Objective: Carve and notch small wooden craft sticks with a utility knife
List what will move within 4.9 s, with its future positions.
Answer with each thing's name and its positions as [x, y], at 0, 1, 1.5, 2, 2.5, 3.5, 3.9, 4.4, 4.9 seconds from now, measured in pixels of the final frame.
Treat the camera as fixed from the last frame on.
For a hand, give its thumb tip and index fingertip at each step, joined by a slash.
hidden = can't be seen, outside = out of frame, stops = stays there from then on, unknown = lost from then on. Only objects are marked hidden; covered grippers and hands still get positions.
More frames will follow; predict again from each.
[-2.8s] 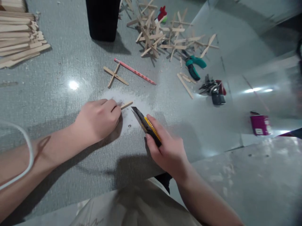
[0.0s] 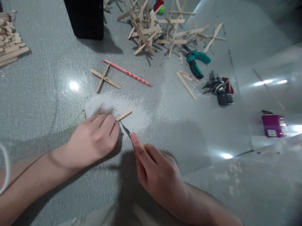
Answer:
yellow and black utility knife: [139, 148] [140, 142] [140, 142] [139, 142] [140, 146] [140, 141] [142, 146] [138, 140] [140, 146]
right hand: [141, 153]/[131, 135] [144, 147]/[130, 130] [143, 147]/[130, 128] [141, 146]/[129, 127] [141, 152]/[141, 137] [140, 145]/[139, 135] [142, 151]/[141, 140] [139, 144]/[137, 132] [140, 151]/[140, 141]

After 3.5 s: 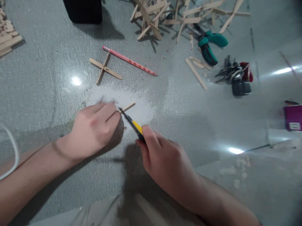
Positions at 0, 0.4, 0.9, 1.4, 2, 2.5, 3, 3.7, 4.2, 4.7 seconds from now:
right hand: [142, 139]/[140, 128] [144, 144]/[143, 134] [140, 138]/[139, 126] [141, 145]/[142, 135] [142, 138]/[141, 131] [142, 140]/[141, 128] [140, 135]/[138, 129] [143, 145]/[142, 133] [148, 142]/[144, 131] [143, 138]/[140, 127]

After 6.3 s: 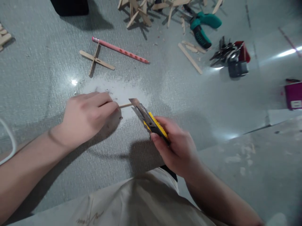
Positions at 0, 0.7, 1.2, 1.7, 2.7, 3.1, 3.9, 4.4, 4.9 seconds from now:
yellow and black utility knife: [156, 127] [158, 124] [154, 125] [154, 124] [153, 125] [150, 127] [148, 129] [146, 125] [145, 123]
small wooden craft stick: hidden [125, 112] [125, 112] [124, 112] [125, 112] [125, 111] [125, 109] [125, 105] [124, 102]
right hand: [153, 132]/[148, 122] [160, 129]/[149, 117] [156, 129]/[145, 117] [156, 129]/[145, 116] [156, 130]/[145, 117] [164, 134]/[145, 121] [152, 136]/[139, 123] [146, 130]/[137, 120] [147, 129]/[135, 113]

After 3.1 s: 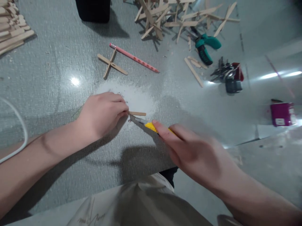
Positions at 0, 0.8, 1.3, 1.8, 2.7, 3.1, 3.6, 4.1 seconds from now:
yellow and black utility knife: [159, 131] [157, 132] [154, 129] stops
small wooden craft stick: [134, 113] [135, 112] [136, 107] [136, 105] stops
right hand: [173, 139]/[154, 125] [160, 139]/[147, 126] [153, 133]/[145, 123] [154, 132]/[146, 116] [153, 132]/[146, 119] [154, 131]/[145, 120] [153, 131]/[145, 118] [153, 132]/[149, 115]

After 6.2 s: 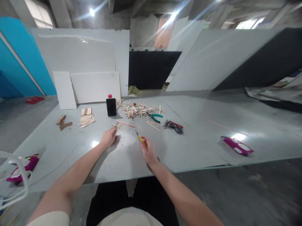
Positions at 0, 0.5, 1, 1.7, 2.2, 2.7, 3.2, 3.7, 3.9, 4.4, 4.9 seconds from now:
yellow and black utility knife: hidden [135, 128] [134, 132] [133, 133] [136, 144] [136, 147] [134, 147] stops
small wooden craft stick: [116, 131] [121, 133] [123, 139] [123, 136] stops
left hand: [119, 134]/[118, 130] [121, 138]/[120, 134] [121, 142]/[121, 138] [117, 135]/[121, 136] [119, 135]/[120, 137] [120, 137]/[121, 139] stops

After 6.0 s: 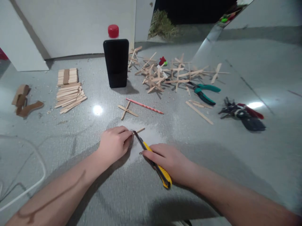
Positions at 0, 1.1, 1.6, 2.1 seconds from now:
yellow and black utility knife: [152, 160] [152, 141] [166, 136] [148, 153]
small wooden craft stick: [137, 132] [131, 129] stops
left hand: [129, 135]/[132, 137] [130, 135]/[128, 127] [128, 133]/[127, 125] [129, 132]/[127, 124]
right hand: [148, 158]/[144, 157] [148, 143]/[143, 135] [155, 141]/[155, 130] [148, 160]/[141, 145]

